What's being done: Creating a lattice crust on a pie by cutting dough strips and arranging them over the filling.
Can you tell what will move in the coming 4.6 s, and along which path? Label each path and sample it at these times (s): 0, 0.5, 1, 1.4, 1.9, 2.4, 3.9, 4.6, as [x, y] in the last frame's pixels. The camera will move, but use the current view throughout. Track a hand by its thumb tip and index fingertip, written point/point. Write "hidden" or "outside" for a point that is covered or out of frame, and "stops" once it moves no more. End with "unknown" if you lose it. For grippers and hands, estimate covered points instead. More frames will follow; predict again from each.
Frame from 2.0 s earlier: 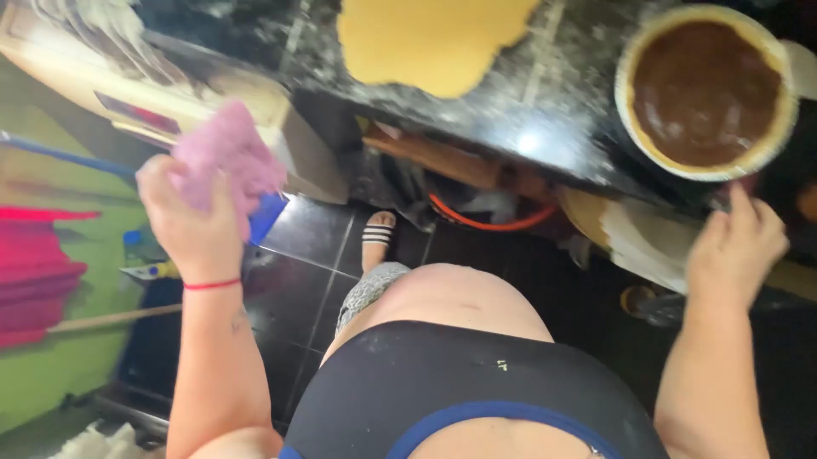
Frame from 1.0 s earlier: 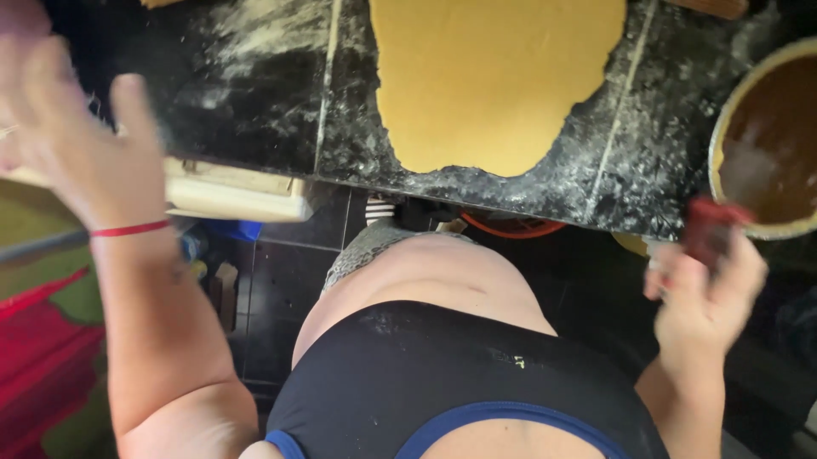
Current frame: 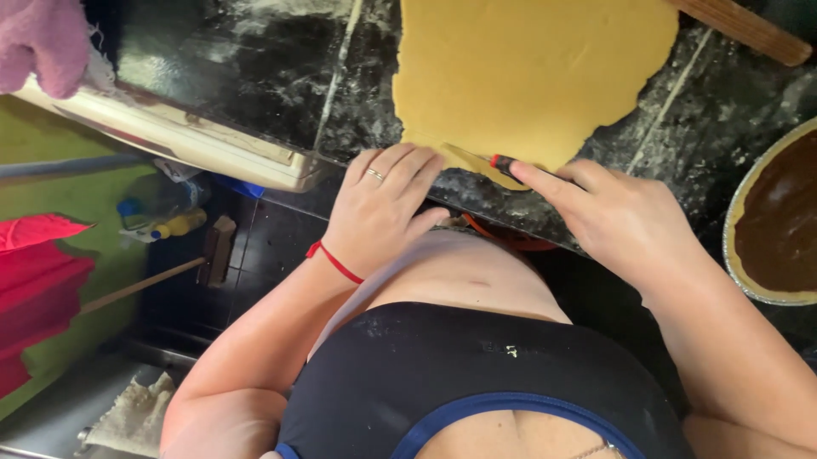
red and black handled knife: [502, 163] [557, 188] [624, 217] [489, 135] [445, 122] [482, 135] [654, 201] [452, 101]
irregular dough scrap: hidden [441, 155] [439, 163] [268, 77] stops
dough strip: hidden hidden hidden hidden hidden [491, 158] [516, 203] [469, 179]
left hand: [451, 207]/[441, 158] [525, 244]/[531, 182] [492, 251]/[494, 206] [349, 163]/[318, 111] [404, 186]/[385, 134] [466, 206]/[455, 144] [563, 271]/[561, 227] [462, 204]/[432, 124]
right hand: [575, 200]/[521, 169] [631, 226]/[574, 196] [674, 252]/[651, 221] [550, 174]/[510, 139] [506, 154]/[465, 126] [542, 167]/[498, 138] [710, 243]/[682, 204] [508, 137]/[472, 102]

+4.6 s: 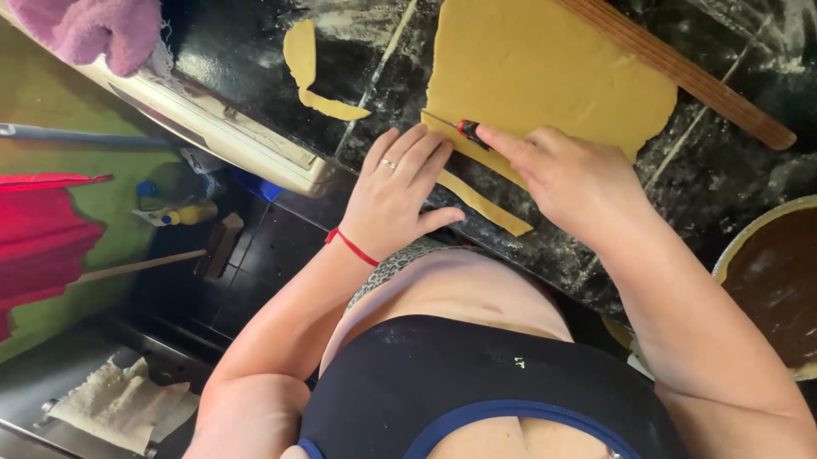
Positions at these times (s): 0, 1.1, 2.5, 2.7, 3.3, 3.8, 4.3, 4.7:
red and black handled knife: [468, 129] [541, 175] [471, 113] [480, 118] [560, 170] [602, 192] [642, 196] [499, 102]
dough strip: [475, 150] [514, 168] [523, 189] stops
dough strip: hidden hidden [486, 140] [490, 140] [517, 152] [522, 155] [510, 170] [501, 174]
left hand: [464, 219]/[448, 145] [553, 269]/[551, 203] [476, 208]/[457, 131] [475, 201]/[464, 130] [531, 244]/[523, 167] [578, 265]/[576, 192] [556, 277]/[563, 212] [477, 202]/[458, 131]
right hand: [515, 168]/[486, 132] [607, 213]/[561, 184] [529, 144]/[488, 117] [537, 150]/[496, 121] [622, 206]/[579, 176] [675, 234]/[618, 199] [700, 246]/[671, 203] [555, 133]/[518, 107]

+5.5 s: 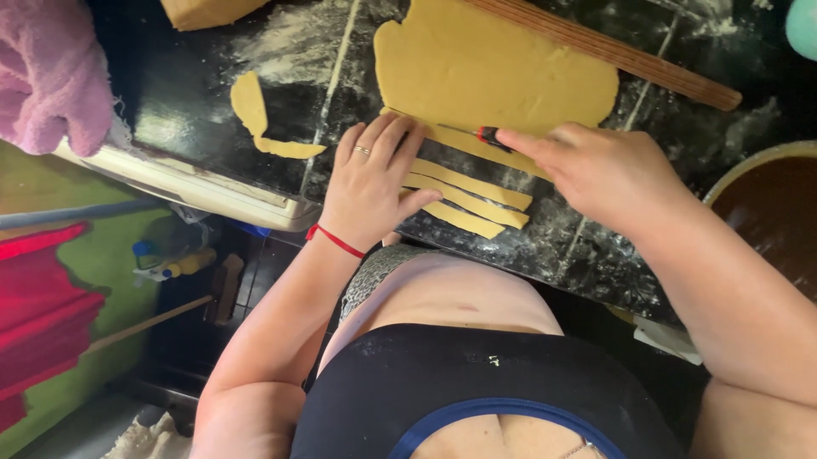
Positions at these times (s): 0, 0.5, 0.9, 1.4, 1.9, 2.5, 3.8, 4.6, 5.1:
red and black handled knife: [489, 135] [531, 151] [614, 182] [554, 129] [412, 86] [420, 93] [603, 161] [621, 137] [439, 74]
dough strip: [466, 143] [472, 145] [471, 141] [481, 173] [446, 163] stops
dough strip: hidden hidden hidden hidden [446, 117] [453, 120] [481, 124] [447, 140] [452, 150]
left hand: [442, 200]/[421, 128] [544, 253]/[532, 172] [542, 236]/[540, 170] [485, 215]/[457, 144] [444, 186]/[422, 111] [445, 183]/[422, 111] [526, 214]/[520, 147] [544, 239]/[547, 168] [440, 181]/[409, 108]
right hand: [561, 162]/[505, 135] [591, 173]/[551, 153] [688, 216]/[633, 183] [615, 160]/[575, 127] [467, 100]/[426, 82] [473, 109]/[433, 89] [672, 194]/[626, 161] [681, 178]/[653, 140] [499, 91]/[455, 73]

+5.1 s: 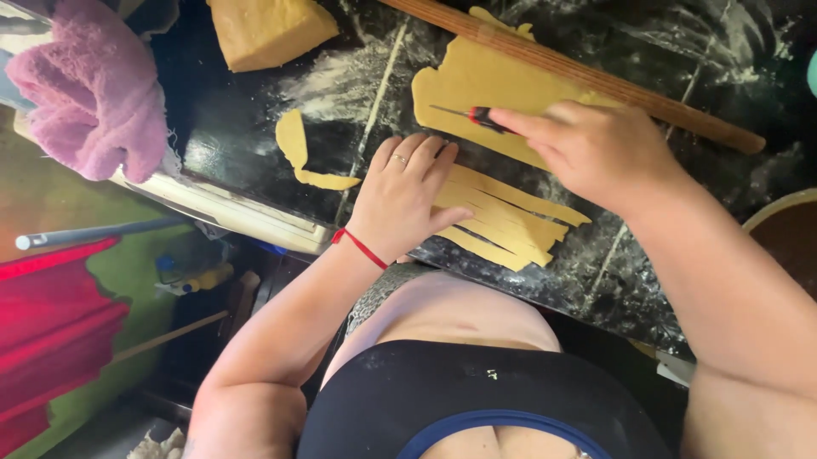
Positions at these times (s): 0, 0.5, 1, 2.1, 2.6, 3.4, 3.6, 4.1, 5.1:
red and black handled knife: [481, 116] [476, 119] [559, 150] [691, 211] [660, 159] [453, 95] [466, 99] [552, 127] [637, 160]
dough strip: hidden [496, 142] [523, 151] [516, 149] [507, 152] [503, 179] stops
dough strip: hidden hidden hidden hidden hidden [486, 121] [495, 124] [520, 132] [533, 135]
left hand: [479, 216]/[451, 146] [473, 198]/[449, 130] [497, 200]/[470, 137] [607, 251]/[599, 192] [590, 255]/[576, 180] [470, 188]/[452, 116] [469, 190]/[449, 114] [478, 186]/[452, 120] [621, 246]/[617, 173]
right hand: [538, 133]/[497, 116] [526, 131]/[489, 116] [619, 171]/[579, 153] [761, 248]/[714, 209] [728, 198]/[693, 156] [504, 106]/[465, 89] [518, 110]/[477, 95] [609, 145]/[572, 126] [701, 188]/[663, 160]

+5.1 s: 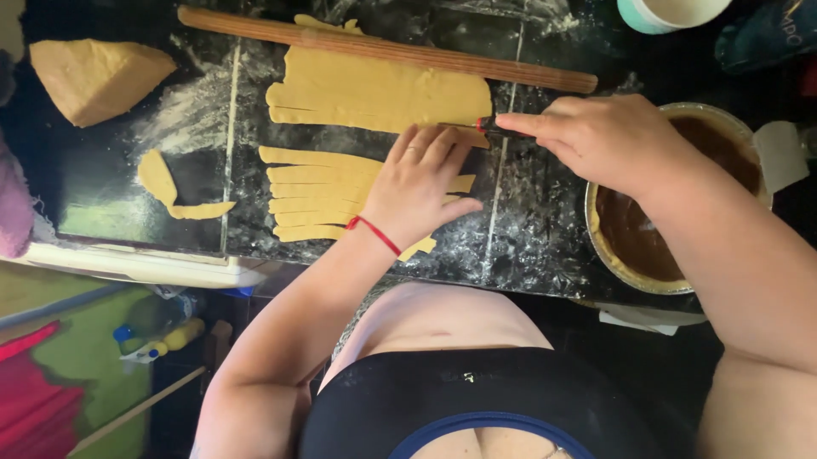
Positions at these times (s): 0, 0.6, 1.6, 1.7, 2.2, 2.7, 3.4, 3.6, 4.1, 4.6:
red and black handled knife: [488, 124] [556, 51] [523, 35] stops
filled pie in foil tin: [677, 199] [677, 199] [677, 199] [677, 199] [677, 199] [677, 199] [677, 199] [677, 199] [659, 242] [647, 238]
dough strip: [377, 122] [371, 141] [385, 140] [393, 146] [489, 214] [736, 207] [699, 180] [694, 187] [677, 220] [660, 215]
left hand: [488, 207]/[466, 139] [487, 234]/[466, 179] [299, 147]/[290, 127] [303, 142]/[296, 128] [408, 168]/[414, 161] [686, 135]/[685, 132] [656, 131]/[645, 129] [646, 148]/[638, 152] [623, 191]/[614, 187] [610, 188]/[589, 176]
right hand: [546, 135]/[502, 118] [614, 83]/[585, 40] [471, 183]/[468, 176] [469, 191]/[472, 173] [591, 244]/[594, 247] outside [763, 239]/[757, 246] [757, 245]/[758, 252] [749, 269]/[747, 268] [738, 262]/[737, 266]

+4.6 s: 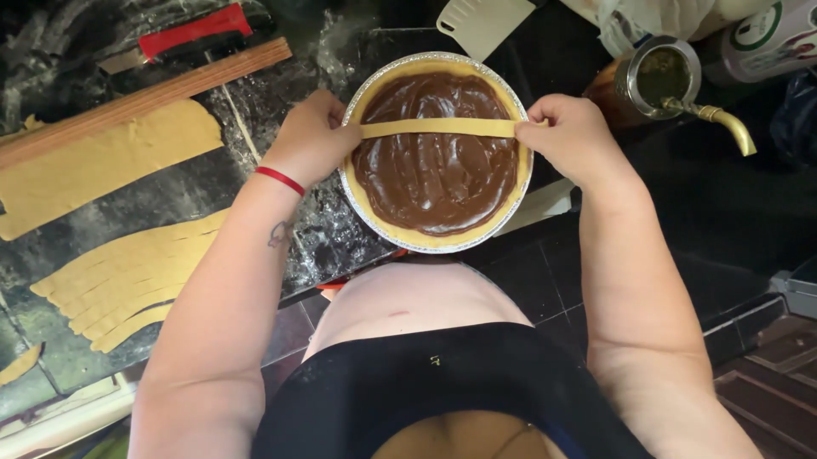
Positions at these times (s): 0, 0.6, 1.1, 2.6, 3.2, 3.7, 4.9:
dough strip: [134, 242] [134, 242] [134, 242] [448, 175] [436, 174] stops
left hand: [363, 131]/[348, 128] [355, 133]/[349, 126] [32, 245]/[43, 230] [346, 175]/[343, 161] [353, 175]/[344, 169] [351, 176]/[348, 170] [287, 168]/[294, 167]
right hand: [522, 129]/[526, 133] [525, 138]/[523, 133] [421, 151]/[424, 137] [554, 170]/[546, 165] [521, 165]/[526, 172] [521, 165]/[530, 172] [522, 162]/[531, 152]

